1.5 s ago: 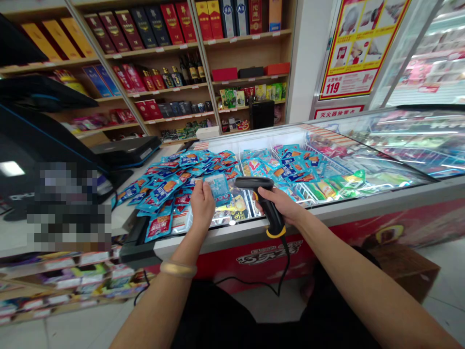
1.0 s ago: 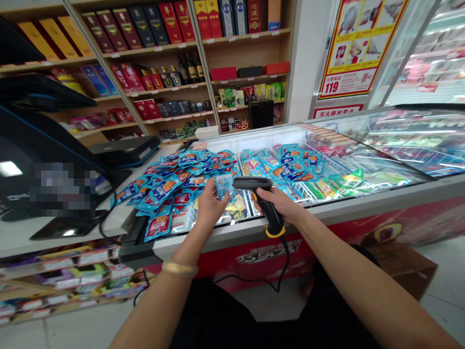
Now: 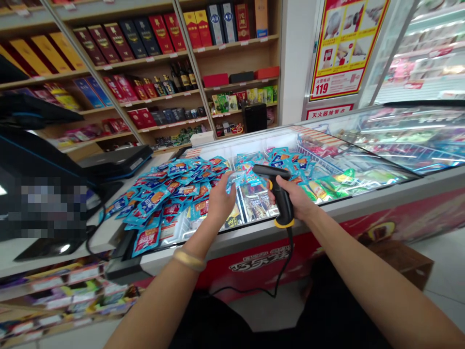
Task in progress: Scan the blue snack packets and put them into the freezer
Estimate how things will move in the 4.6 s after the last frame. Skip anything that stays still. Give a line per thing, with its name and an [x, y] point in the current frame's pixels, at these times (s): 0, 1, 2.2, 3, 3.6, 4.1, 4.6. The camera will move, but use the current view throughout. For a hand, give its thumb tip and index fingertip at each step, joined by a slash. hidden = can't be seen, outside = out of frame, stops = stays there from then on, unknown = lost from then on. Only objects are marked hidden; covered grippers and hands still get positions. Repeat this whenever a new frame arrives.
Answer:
black and yellow barcode scanner: [280, 191] [280, 188] [249, 209] [247, 215] [247, 214] [290, 185] [314, 176]
blue snack packet: hidden hidden [214, 202] [195, 197] [196, 197] [253, 174] [275, 169]
left hand: [233, 185]/[234, 173] [229, 197]/[227, 180] [209, 211]/[212, 205] [194, 201]/[199, 201] [194, 201]/[200, 201] [251, 176]/[252, 167] [270, 177]/[268, 167]
right hand: [275, 176]/[269, 188] [276, 172]/[272, 185] [239, 198]/[240, 209] [235, 208]/[238, 217] [234, 208]/[239, 217] [284, 170]/[279, 182] [312, 159]/[305, 173]

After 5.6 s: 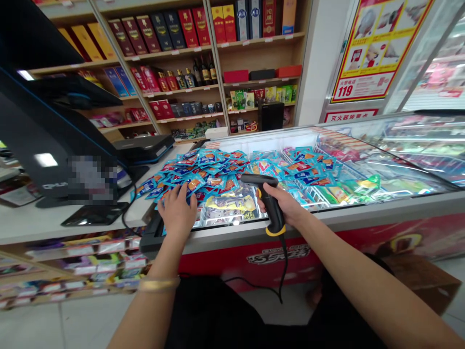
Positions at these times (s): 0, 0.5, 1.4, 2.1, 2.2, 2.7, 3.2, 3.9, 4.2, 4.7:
black and yellow barcode scanner: [270, 199] [269, 200] [269, 200] [339, 173] [345, 171] [333, 173] [278, 190] [280, 195] [278, 199] [275, 202]
blue snack packet: hidden [225, 182] [231, 184] [300, 165] [303, 163] hidden hidden hidden hidden hidden
blue snack packet: hidden hidden hidden hidden hidden hidden hidden [213, 181] [227, 190] [230, 190]
left hand: [193, 193]/[188, 183] [219, 185]/[223, 190] [230, 188]/[233, 190] [294, 177]/[299, 165] [295, 176]/[302, 164] [284, 175]/[288, 160] [221, 189]/[218, 174] [208, 180]/[212, 182] [227, 189]/[220, 179] [232, 193]/[224, 179]
right hand: [262, 183]/[259, 196] [262, 186]/[259, 198] [262, 186]/[257, 197] [340, 155]/[328, 170] [348, 154]/[334, 168] [334, 156]/[322, 170] [274, 173]/[269, 187] [275, 178]/[270, 191] [271, 184]/[265, 196] [268, 191]/[263, 202]

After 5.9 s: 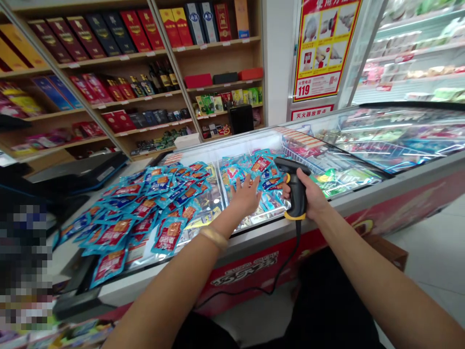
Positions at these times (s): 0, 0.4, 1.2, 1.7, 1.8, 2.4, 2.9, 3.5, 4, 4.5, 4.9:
black and yellow barcode scanner: [296, 183] [295, 183] [236, 208] [225, 221] [225, 221] [226, 220] [220, 228] [223, 224] [290, 189] [295, 185] [274, 195]
blue snack packet: [169, 236] [169, 236] [169, 236] [166, 235] [154, 233] [164, 220] [176, 221] [179, 218] [250, 182] [269, 179] [254, 190]
left hand: [261, 192]/[258, 177] [264, 182]/[261, 167] [188, 234]/[174, 211] [178, 235]/[172, 215] [167, 230]/[160, 215] [176, 218]/[175, 213] [186, 219]/[188, 217] [187, 218]/[190, 213] [258, 190]/[250, 175] [272, 186]/[265, 169] [230, 197]/[223, 179]
right hand: [295, 167]/[287, 181] [297, 165]/[287, 180] [228, 190]/[228, 205] [213, 206]/[216, 218] [212, 207]/[215, 219] [214, 207]/[216, 218] [207, 222]/[212, 230] [213, 215]/[215, 224] [286, 173]/[280, 185] [293, 167]/[285, 181] [271, 177]/[266, 190]

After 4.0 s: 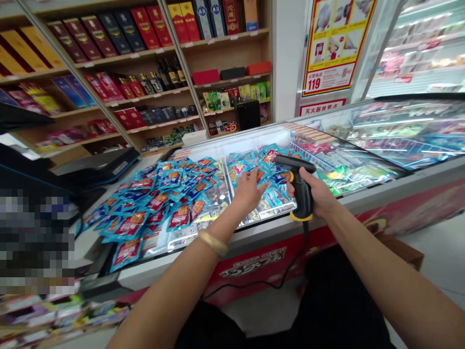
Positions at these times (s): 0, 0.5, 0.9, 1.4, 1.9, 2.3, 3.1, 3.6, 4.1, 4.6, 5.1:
black and yellow barcode scanner: [300, 183] [305, 180] [284, 189] [234, 212] [234, 214] [232, 217] [233, 216] [232, 220] [262, 201] [317, 181] [296, 186]
blue snack packet: [259, 176] [278, 174] [262, 185] [262, 185] [262, 185] [262, 185] [262, 185] [262, 185] hidden hidden hidden
blue snack packet: [179, 217] [179, 217] [179, 217] [184, 214] [177, 211] [174, 205] [198, 210] [195, 210] [219, 192] [274, 181] [271, 190]
left hand: [266, 185]/[258, 170] [280, 181]/[273, 164] [238, 191]/[231, 174] [195, 211]/[182, 203] [180, 214]/[180, 203] [179, 209]/[179, 205] [202, 215]/[197, 208] [200, 214]/[195, 208] [221, 200]/[217, 194] [274, 191]/[272, 183] [245, 197]/[243, 186]
right hand: [297, 167]/[289, 180] [303, 161]/[295, 176] [281, 171]/[275, 185] [223, 197]/[225, 208] [223, 200]/[226, 212] [220, 207]/[223, 217] [223, 204]/[224, 214] [219, 211]/[224, 221] [255, 187]/[251, 197] [316, 165]/[306, 178] [293, 170]/[287, 183]

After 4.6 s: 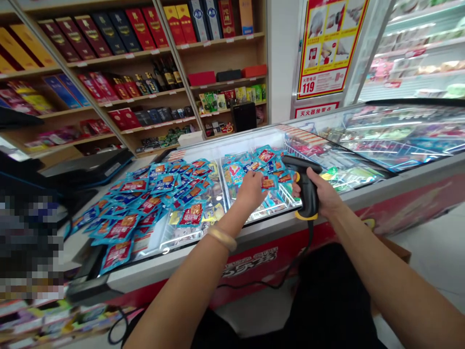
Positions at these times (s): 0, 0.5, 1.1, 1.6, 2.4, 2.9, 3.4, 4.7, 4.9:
black and yellow barcode scanner: [306, 183] [286, 187] [232, 209] [231, 214] [231, 213] [295, 185] [313, 178] [230, 211] [230, 213]
blue snack packet: [267, 182] [264, 192] [264, 192] [264, 192] [264, 192] [264, 192] hidden hidden hidden
blue snack packet: [191, 215] [191, 215] [193, 219] [180, 205] [185, 207] [254, 173] hidden [260, 186] [260, 186]
blue snack packet: hidden hidden hidden hidden hidden hidden hidden [167, 191] [176, 195]
left hand: [266, 192]/[264, 184] [238, 198]/[236, 188] [199, 218]/[193, 206] [178, 207]/[187, 212] [188, 210]/[199, 211] [260, 187]/[263, 173] unknown
right hand: [305, 167]/[296, 180] [283, 172]/[278, 184] [224, 194]/[224, 206] [220, 201]/[222, 212] [221, 200]/[224, 211] [293, 169]/[286, 182] [313, 161]/[304, 174] [221, 195]/[222, 208] [220, 198]/[222, 210]

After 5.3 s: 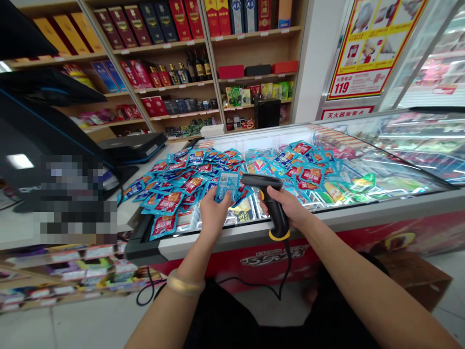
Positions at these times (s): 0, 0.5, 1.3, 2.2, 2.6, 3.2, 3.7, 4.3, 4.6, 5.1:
black and yellow barcode scanner: [272, 201] [271, 202] [358, 178] [288, 193] [279, 199] stops
blue snack packet: [227, 185] [229, 187] [304, 167] hidden hidden hidden hidden hidden hidden hidden
blue snack packet: hidden hidden hidden [211, 205] [211, 205] [205, 205] [212, 188] [228, 188] [232, 188] [234, 188]
left hand: [231, 192]/[229, 190] [232, 193]/[232, 195] [306, 172]/[306, 161] [211, 204]/[214, 182] [203, 214]/[213, 190] [203, 207]/[210, 203] [214, 181]/[214, 178] [237, 192]/[236, 183] [242, 196]/[240, 189] [246, 193]/[243, 190]
right hand: [266, 186]/[260, 200] [264, 190]/[260, 202] [363, 161]/[346, 176] [287, 175]/[276, 189] [273, 183]/[267, 196] [273, 184]/[267, 197] [274, 184]/[267, 197] [275, 186]/[267, 199] [275, 194]/[266, 205] [275, 191]/[267, 202]

